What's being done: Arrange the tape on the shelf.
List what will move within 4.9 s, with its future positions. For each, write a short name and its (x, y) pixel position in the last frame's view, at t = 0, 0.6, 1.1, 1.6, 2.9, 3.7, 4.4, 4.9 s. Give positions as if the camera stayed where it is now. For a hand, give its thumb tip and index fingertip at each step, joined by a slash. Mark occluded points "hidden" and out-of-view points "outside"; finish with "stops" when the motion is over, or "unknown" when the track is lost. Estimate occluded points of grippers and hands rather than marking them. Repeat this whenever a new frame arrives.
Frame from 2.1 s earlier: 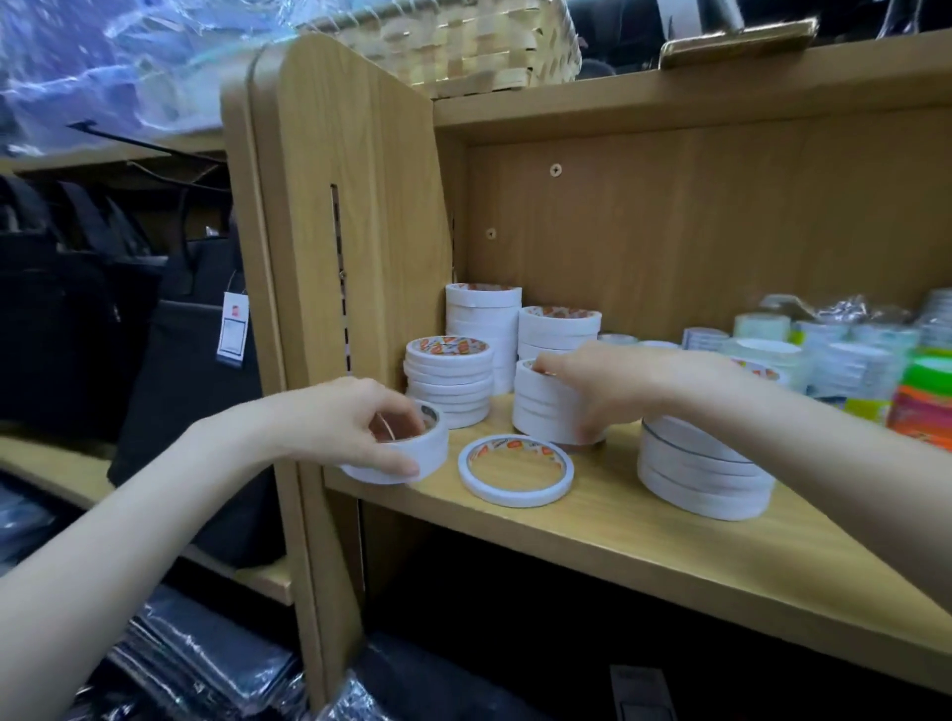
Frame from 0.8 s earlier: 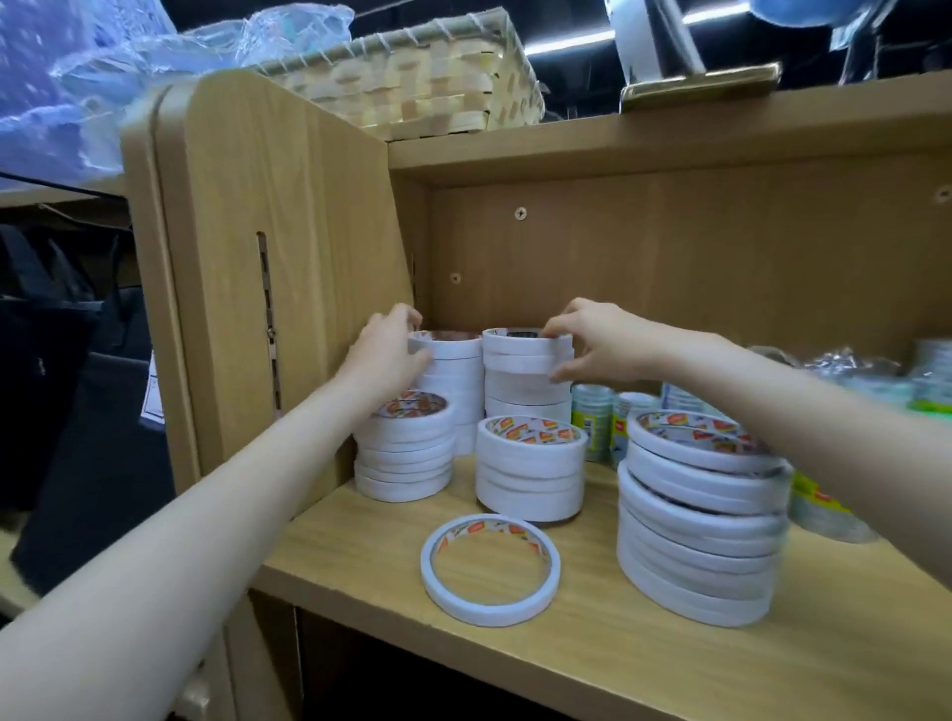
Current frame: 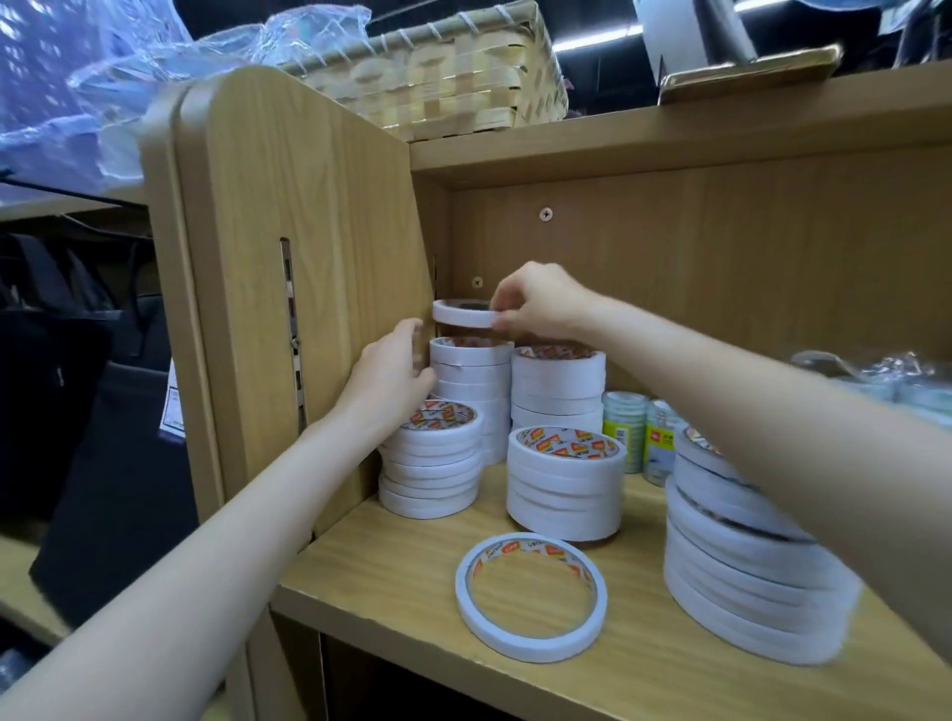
white tape roll: (470, 312) (482, 337) stops
narrow white tape roll: (565, 449) (565, 449) (565, 449) (563, 434) (429, 560) (416, 524) (382, 553) (368, 592)
short stack of white tape rolls: (564, 497) (564, 497) (564, 497) (564, 497) (565, 493) (560, 501) (456, 440) (360, 525)
left hand: (428, 363)/(420, 316) (452, 350)/(458, 313) (462, 359)/(479, 337) (545, 458)/(524, 401) (423, 596)/(413, 601) (376, 530)/(398, 520) (330, 579)/(337, 540) (388, 583)/(332, 469)
right hand: (492, 325)/(490, 315) (567, 371)/(559, 363) (588, 417)/(584, 418) (588, 450)/(580, 456) (610, 518)/(593, 498) (586, 532)/(597, 507) (497, 509)/(500, 470) (451, 504)/(425, 438)

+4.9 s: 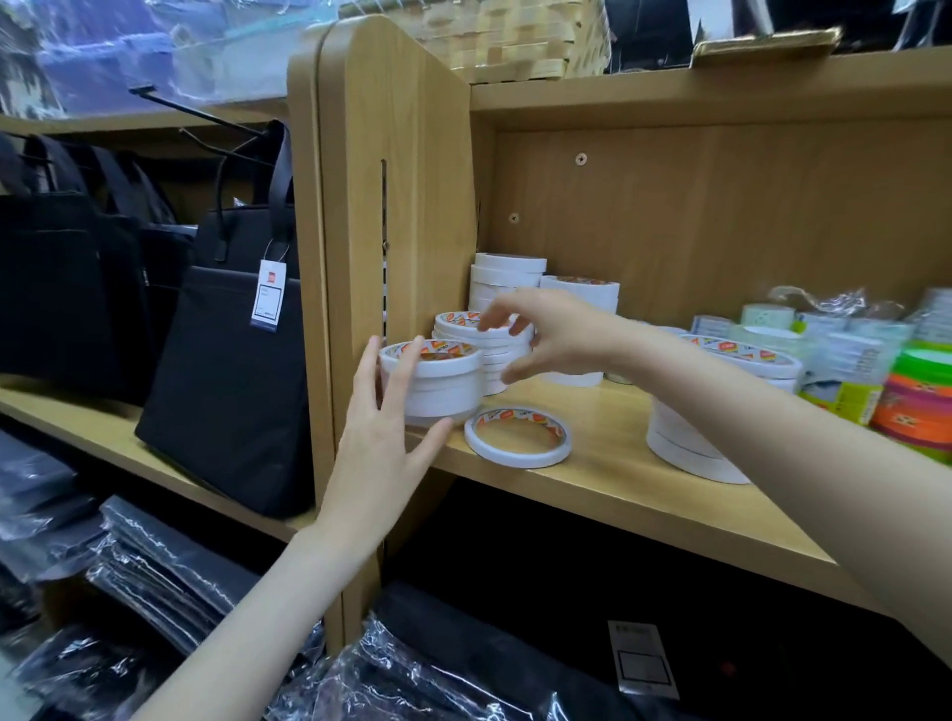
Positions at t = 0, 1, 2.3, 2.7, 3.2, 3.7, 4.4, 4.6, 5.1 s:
thin white tape roll: (518, 436) (552, 362) (740, 352) (738, 352) (735, 337) (638, 339) (622, 333) (628, 336) (636, 329)
tall stack of white tape rolls: (720, 407) (720, 407) (719, 415) (715, 411) (704, 410) (617, 396) (612, 391) stops
left hand: (453, 417)/(422, 331) (459, 398)/(441, 324) (676, 402)/(657, 363) (695, 397)/(664, 358) (701, 402)/(680, 357) (632, 417)/(604, 341) (619, 372)/(600, 338) (624, 373)/(606, 331) (629, 410)/(593, 338)
right hand: (497, 373)/(478, 327) (574, 362)/(559, 359) (751, 410)/(764, 338) (761, 379)/(753, 363) (743, 447)/(732, 355) (649, 384)/(656, 324) (638, 401)/(631, 326) (630, 404)/(632, 322) (639, 377)/(631, 336)

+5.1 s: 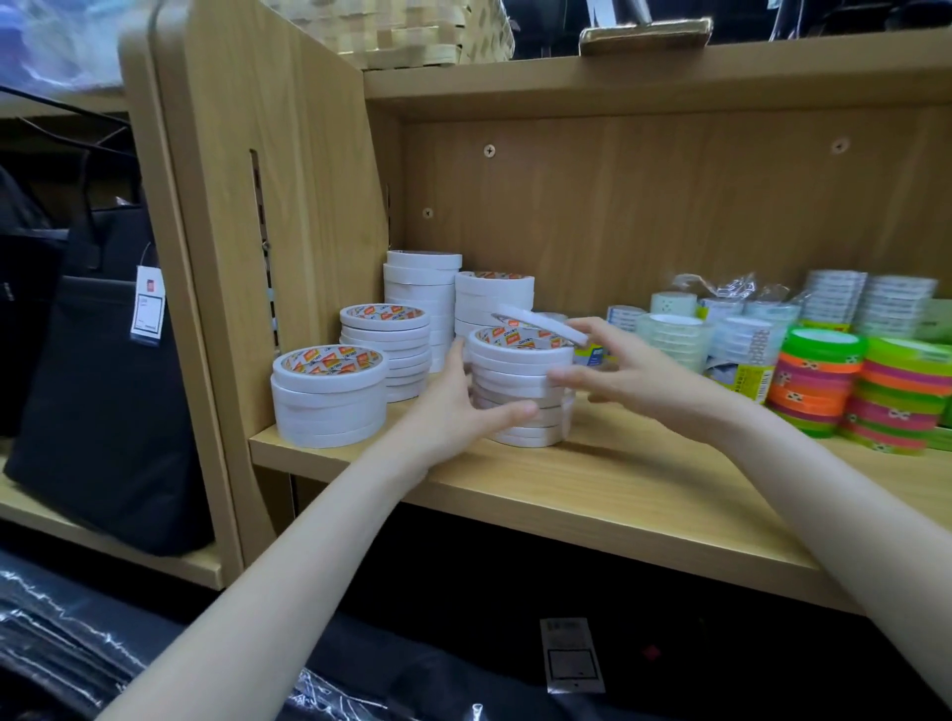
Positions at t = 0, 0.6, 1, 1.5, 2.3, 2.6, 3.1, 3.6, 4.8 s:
left hand: (536, 408)/(500, 336) (550, 346)/(506, 313) (542, 331)/(505, 315) (533, 321)/(516, 311) (519, 380)/(517, 343) (525, 397)/(516, 340) (517, 419)/(515, 369) (522, 441)/(511, 372) (526, 392)/(508, 349)
right hand: (543, 373)/(537, 332) (528, 366)/(550, 298) (533, 347)/(544, 313) (546, 349)/(544, 318) (542, 385)/(527, 349) (535, 404)/(532, 346) (547, 422)/(533, 378) (548, 437)/(536, 374) (547, 409)/(532, 357)

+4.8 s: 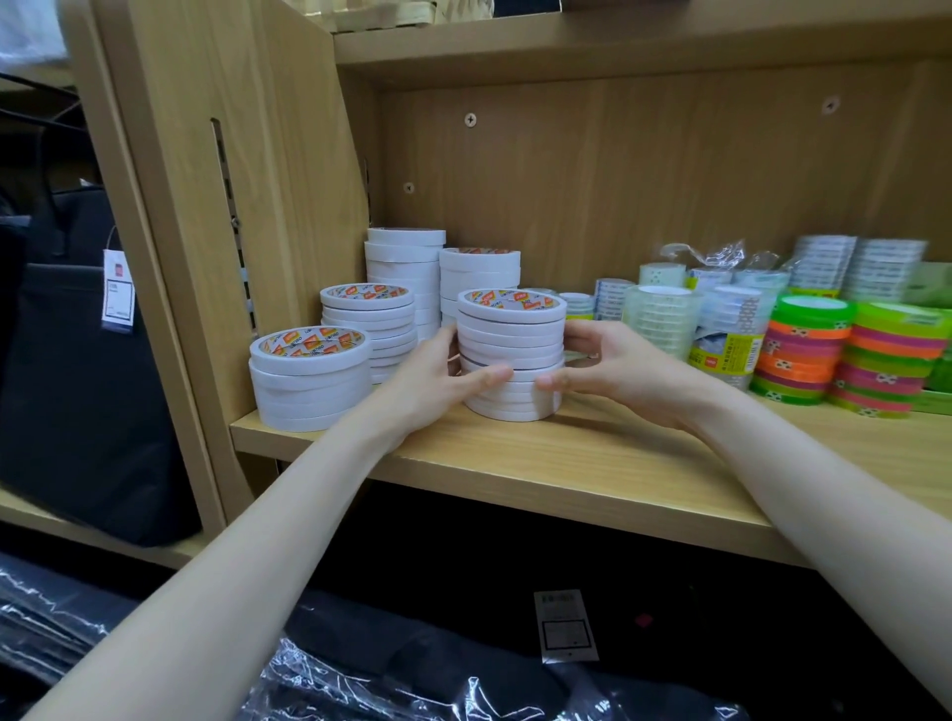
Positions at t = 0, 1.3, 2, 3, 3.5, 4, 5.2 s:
thin white tape roll: (512, 305) (476, 300) (454, 295) stops
tall stack of white tape rolls: (510, 361) (477, 354) (452, 344) stops
left hand: (513, 368)/(494, 325) (451, 390)/(452, 349) (398, 340)/(378, 312) (396, 363)/(389, 317) (346, 290)/(337, 272) (293, 362)/(243, 334) (433, 390)/(434, 392)
right hand: (535, 385)/(519, 332) (477, 398)/(501, 333) (442, 374)/(497, 260) (447, 384)/(474, 266) (435, 344)/(466, 260) (332, 363)/(352, 333) (470, 358)/(513, 316)

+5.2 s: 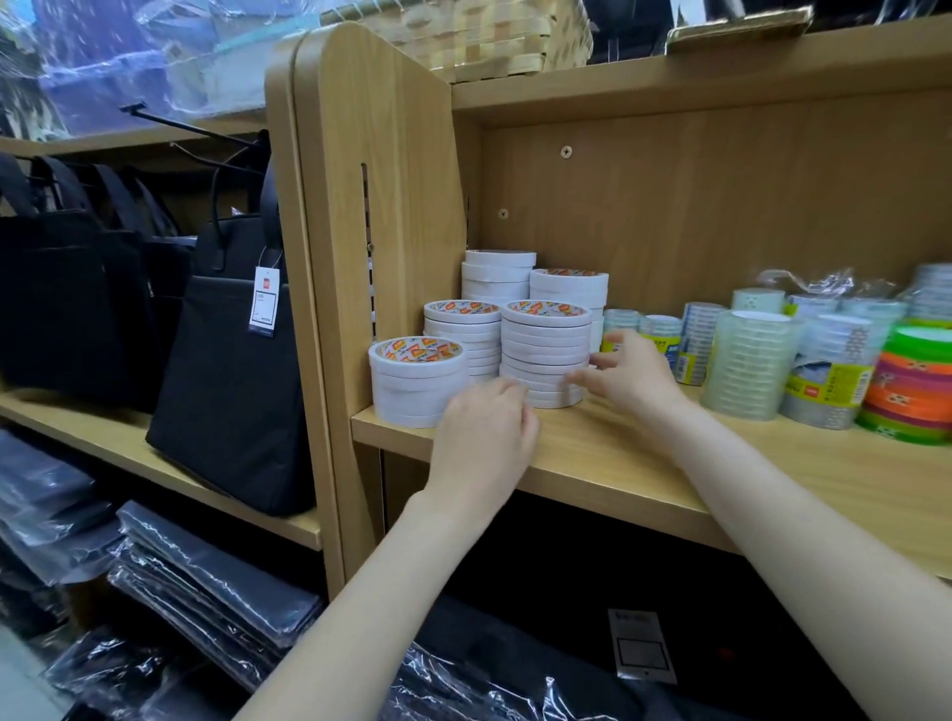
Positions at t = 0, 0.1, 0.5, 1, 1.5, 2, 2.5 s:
left hand: (530, 399)/(526, 402) (540, 401)/(523, 415) (552, 415)/(519, 397) (551, 419)/(522, 394) (503, 307)/(505, 276) (480, 287)/(479, 293) (505, 256)/(496, 257)
right hand: (560, 373)/(601, 335) (562, 371)/(601, 337) (555, 365)/(593, 334) (547, 356)/(576, 344) (581, 295)/(599, 280) (618, 282)/(600, 275) (577, 282)/(595, 274)

